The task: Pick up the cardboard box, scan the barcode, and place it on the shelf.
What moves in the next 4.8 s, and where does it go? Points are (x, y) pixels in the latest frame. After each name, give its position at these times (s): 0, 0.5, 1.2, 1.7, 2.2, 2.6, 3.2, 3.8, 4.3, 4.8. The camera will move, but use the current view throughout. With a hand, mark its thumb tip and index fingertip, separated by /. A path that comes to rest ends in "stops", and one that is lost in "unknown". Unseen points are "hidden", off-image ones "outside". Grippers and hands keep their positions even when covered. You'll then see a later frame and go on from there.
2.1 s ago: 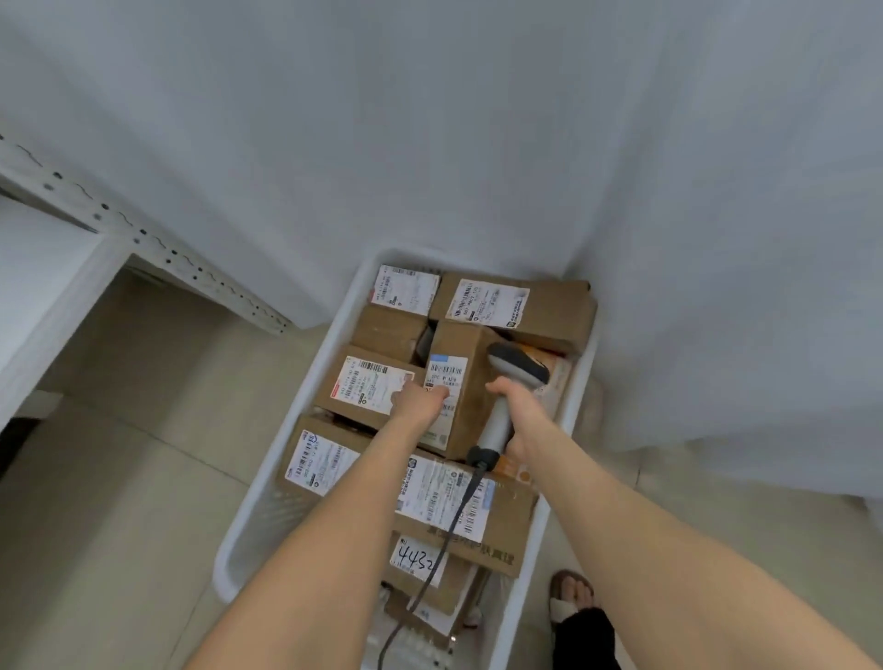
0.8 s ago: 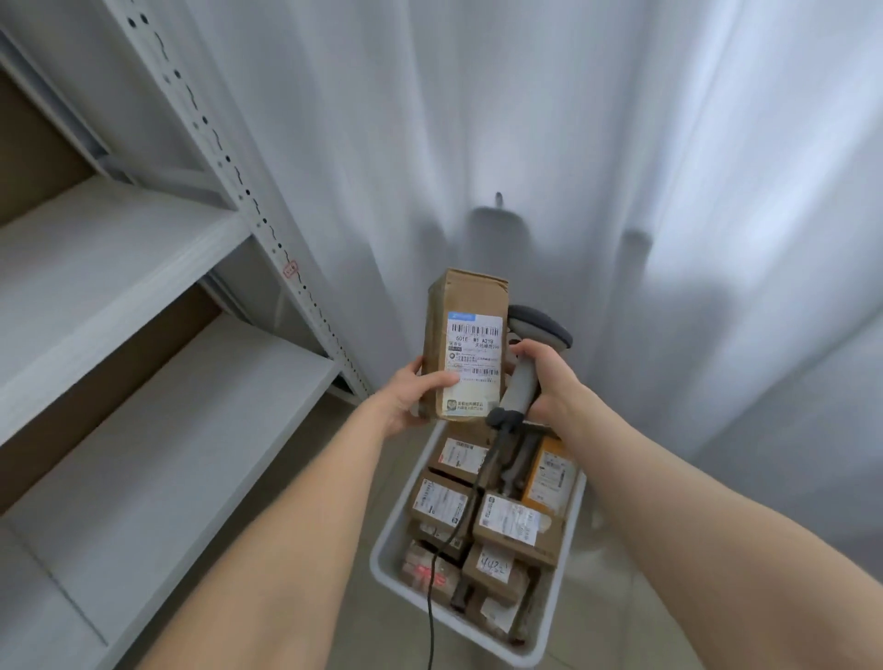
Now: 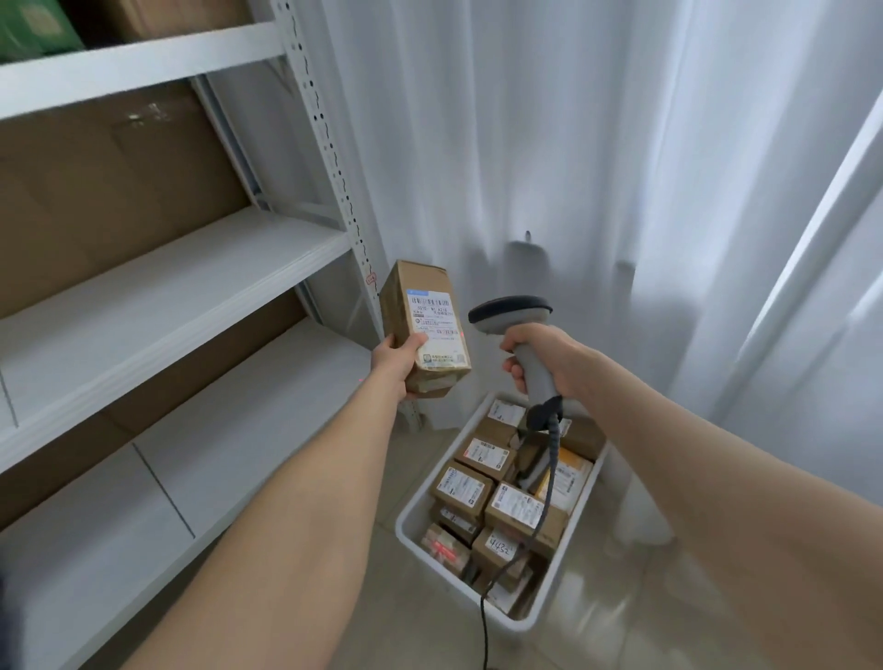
gray corded barcode scanner: (528, 352) (475, 343) (54, 242) outside outside outside outside outside outside (414, 402)
tall cardboard box with blue-marked label: (425, 327) (384, 317) (92, 193) outside outside outside outside outside outside hidden
left hand: (426, 335)/(414, 334) (372, 334)/(362, 331) outside outside unknown
right hand: (501, 350)/(502, 348) (446, 343)/(445, 341) outside/(30, 225) outside outside outside outside outside outside (401, 361)/(401, 371)

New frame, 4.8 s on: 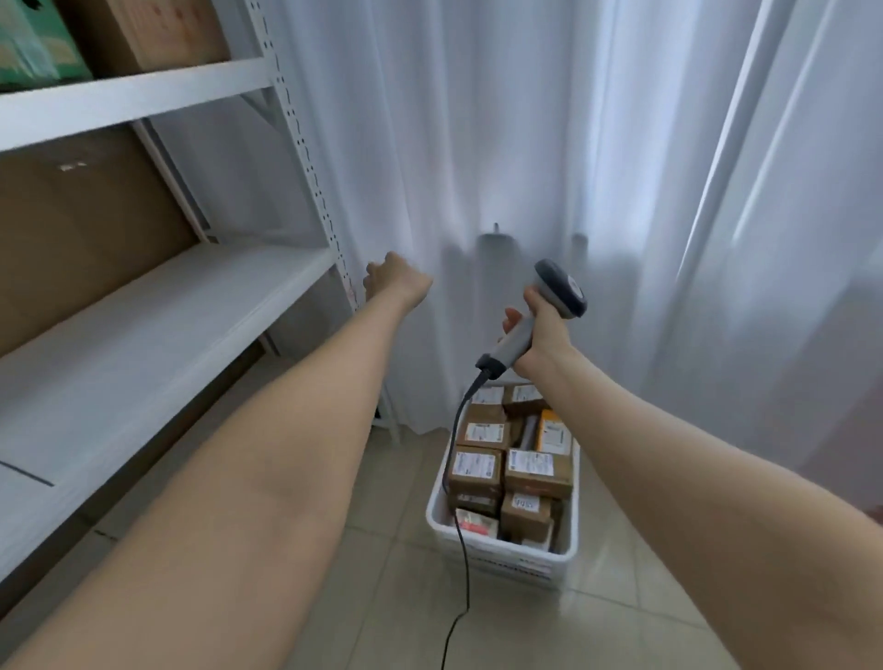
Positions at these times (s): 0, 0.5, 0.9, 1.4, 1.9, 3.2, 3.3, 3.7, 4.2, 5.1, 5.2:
gray corded barcode scanner: (534, 319) (578, 375) (581, 431) (559, 477) (556, 468) (537, 284) (532, 283) (519, 274) (506, 264) (449, 266) (437, 274)
flat cardboard box with label and black print: (538, 471) (538, 471) (538, 471) (536, 472) (535, 465) (483, 281) (474, 280) (459, 276) (442, 266) (392, 269) (384, 280)
left hand: (419, 279)/(399, 265) (522, 352)/(506, 344) (532, 410)/(523, 401) (533, 455)/(523, 444) (535, 442)/(531, 445) (474, 290)/(471, 299) (465, 289)/(463, 299) (449, 286)/(448, 296) (433, 278)/(436, 288) (377, 276)/(382, 299) (368, 287)/(363, 305)
right hand: (519, 289)/(515, 300) (567, 353)/(565, 365) (569, 412)/(566, 423) (546, 461)/(546, 468) (545, 455)/(544, 460) (520, 280)/(522, 283) (514, 279)/(515, 283) (499, 274)/(500, 275) (486, 264)/(487, 265) (427, 266)/(426, 269) (410, 271)/(413, 274)

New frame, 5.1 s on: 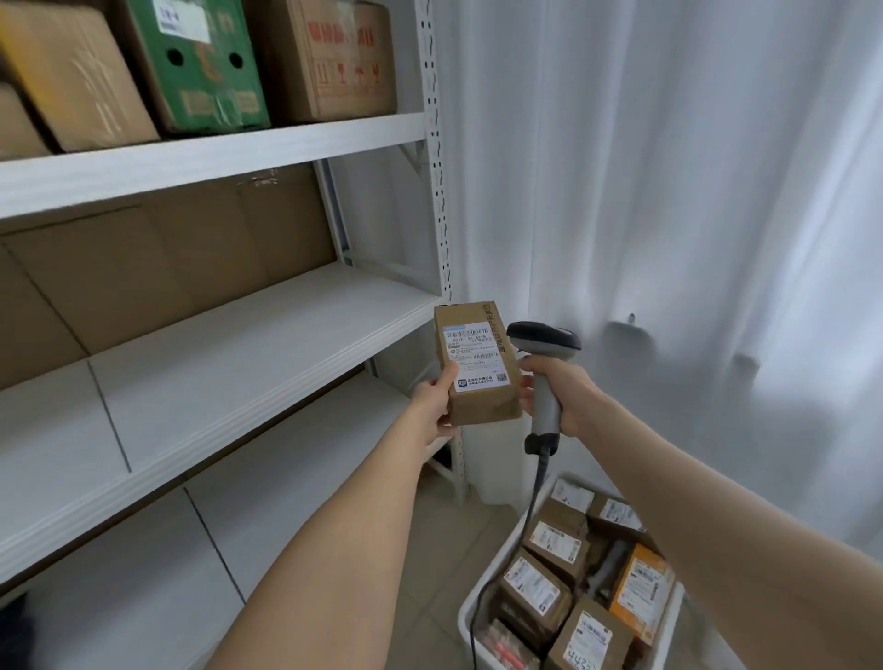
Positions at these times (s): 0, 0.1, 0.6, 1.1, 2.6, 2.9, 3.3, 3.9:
gray corded barcode scanner: (545, 378) (527, 384) (474, 454) (425, 541) outside outside (383, 639) (422, 536)
flat cardboard box with label and black print: (477, 362) (464, 373) (403, 621) (403, 621) outside outside (328, 649) (329, 539)
left hand: (459, 364)/(460, 387) (444, 375)/(437, 389) (405, 475)/(403, 466) (380, 544)/(380, 540) outside (326, 664)/outside (332, 628)/(316, 642) (348, 508)/(327, 523)
right hand: (518, 372)/(516, 372) (495, 374)/(500, 374) (447, 450)/(458, 449) (407, 537)/(419, 539) outside (358, 669)/(367, 669) (368, 625)/(377, 630) (407, 512)/(419, 526)

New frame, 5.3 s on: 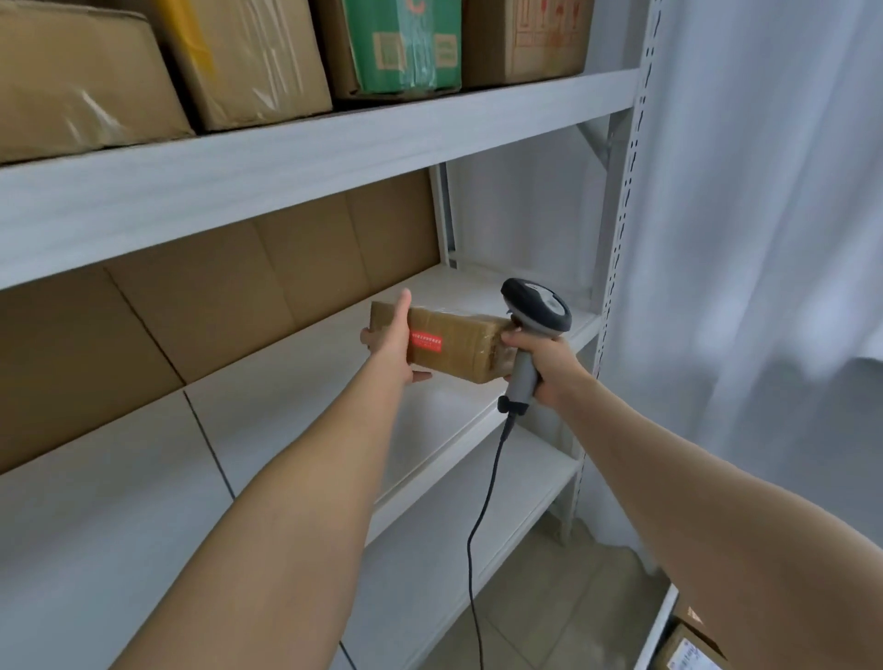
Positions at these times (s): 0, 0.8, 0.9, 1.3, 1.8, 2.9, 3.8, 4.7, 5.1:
gray corded barcode scanner: (528, 340) (556, 302) (558, 299) (558, 282) (529, 287) (528, 285) (607, 309) outside outside
flat cardboard box with label and black print: (440, 341) (491, 289) (494, 286) (484, 273) (479, 310) (448, 278) stops
left hand: (412, 287)/(384, 326) (509, 307)/(479, 289) (508, 304)/(481, 282) (478, 280)/(477, 275) (487, 321)/(463, 282) (460, 277)/(470, 271) (536, 295)/(530, 280) (846, 590)/(821, 563) (768, 655)/(753, 640)
right hand: (497, 342)/(504, 334) (535, 297)/(536, 295) (537, 292)/(538, 294) (539, 269)/(543, 280) (509, 276)/(514, 283) (510, 269)/(512, 283) (586, 286)/(588, 300) outside outside

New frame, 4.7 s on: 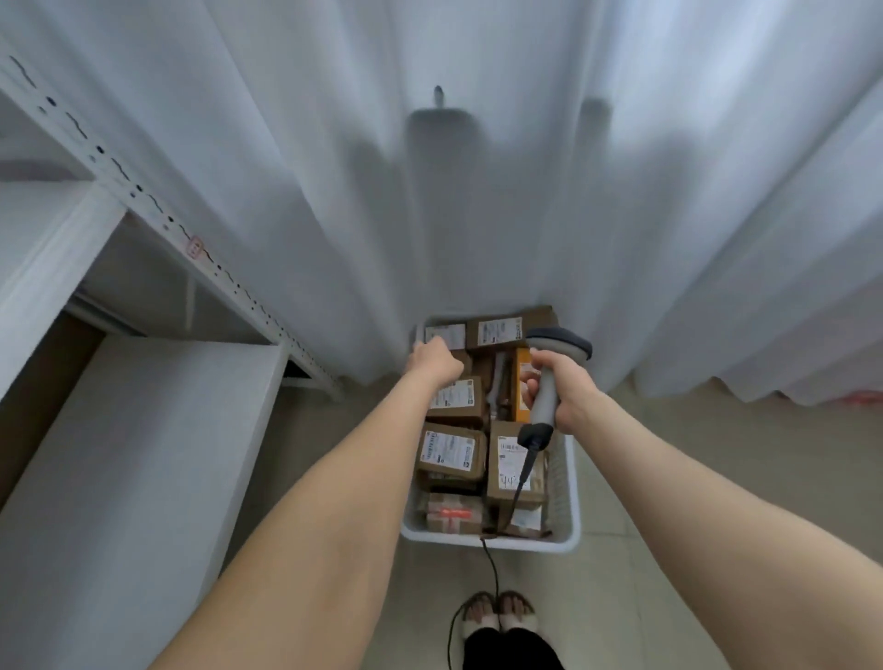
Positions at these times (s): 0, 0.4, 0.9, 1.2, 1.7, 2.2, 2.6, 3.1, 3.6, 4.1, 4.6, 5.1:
gray corded barcode scanner: (549, 381) (520, 433) (487, 450) (487, 445) (500, 400) (519, 326) (509, 295) (494, 245) (474, 236) (404, 216) (375, 199) (364, 196)
worn taped cardboard box with white label: (451, 453) (451, 453) (451, 453) (450, 451) (442, 394) (425, 313) (385, 262) (348, 171) (317, 161) (258, 235) (227, 251) (207, 272)
left hand: (454, 366)/(442, 348) (454, 425)/(446, 417) (443, 437)/(420, 431) (439, 427)/(421, 429) (419, 375)/(403, 356) (386, 291)/(361, 262) (331, 194)/(293, 176) (317, 86)/(202, 43) (344, 200)/(291, 179) (279, 248)/(231, 215) (251, 264)/(208, 227) (234, 273)/(193, 239)
right hand: (525, 356)/(521, 366) (504, 420)/(506, 426) (472, 441)/(473, 446) (471, 437)/(472, 440) (476, 388)/(478, 392) (481, 311)/(489, 311) (461, 271)/(469, 273) (443, 220)/(471, 213) (419, 201)/(444, 204) (340, 190)/(341, 207) (296, 184)/(319, 197) (277, 186)/(297, 195)

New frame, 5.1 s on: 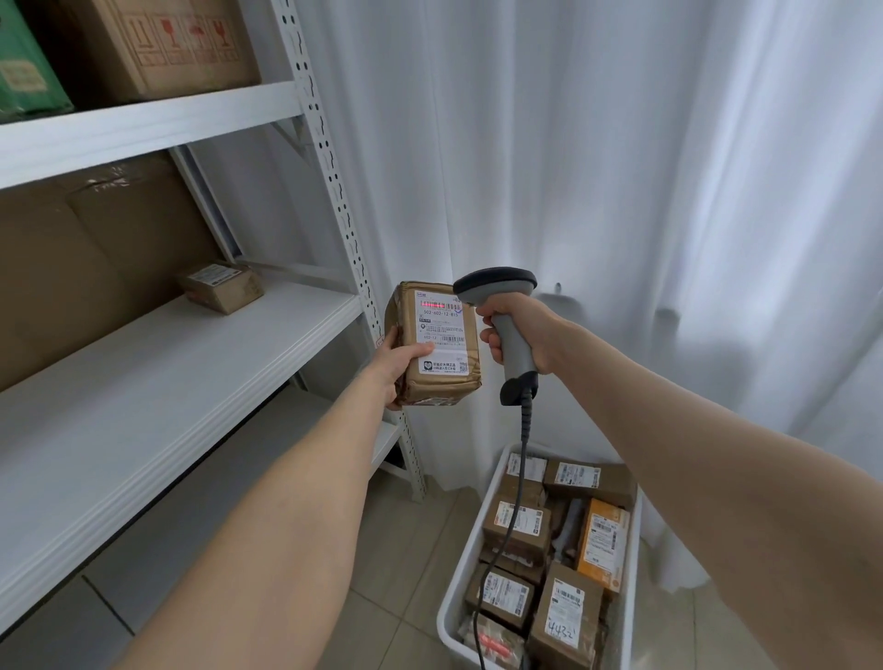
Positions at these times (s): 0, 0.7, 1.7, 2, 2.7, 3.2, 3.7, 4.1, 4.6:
gray corded barcode scanner: (508, 327) (471, 331) (241, 275) (235, 279) (224, 275) (242, 263) (350, 297) (484, 372) (582, 470)
worn taped cardboard box with white label: (435, 343) (395, 357) (157, 297) (149, 301) (167, 295) (161, 290) (168, 298) (168, 298) hidden
left hand: (435, 349)/(418, 332) (394, 361)/(378, 351) (155, 285)/(164, 317) (143, 285)/(152, 318) (188, 285)/(144, 284) (181, 273)/(150, 276) (292, 296)/(276, 291) (428, 357)/(414, 346) (534, 444)/(521, 427)
right hand: (478, 317)/(485, 322) (438, 324)/(446, 329) (215, 259)/(222, 274) (204, 258)/(225, 278) (204, 260)/(213, 273) (220, 246)/(229, 260) (331, 275)/(336, 289) (470, 344)/(472, 358) (572, 438)/(563, 454)

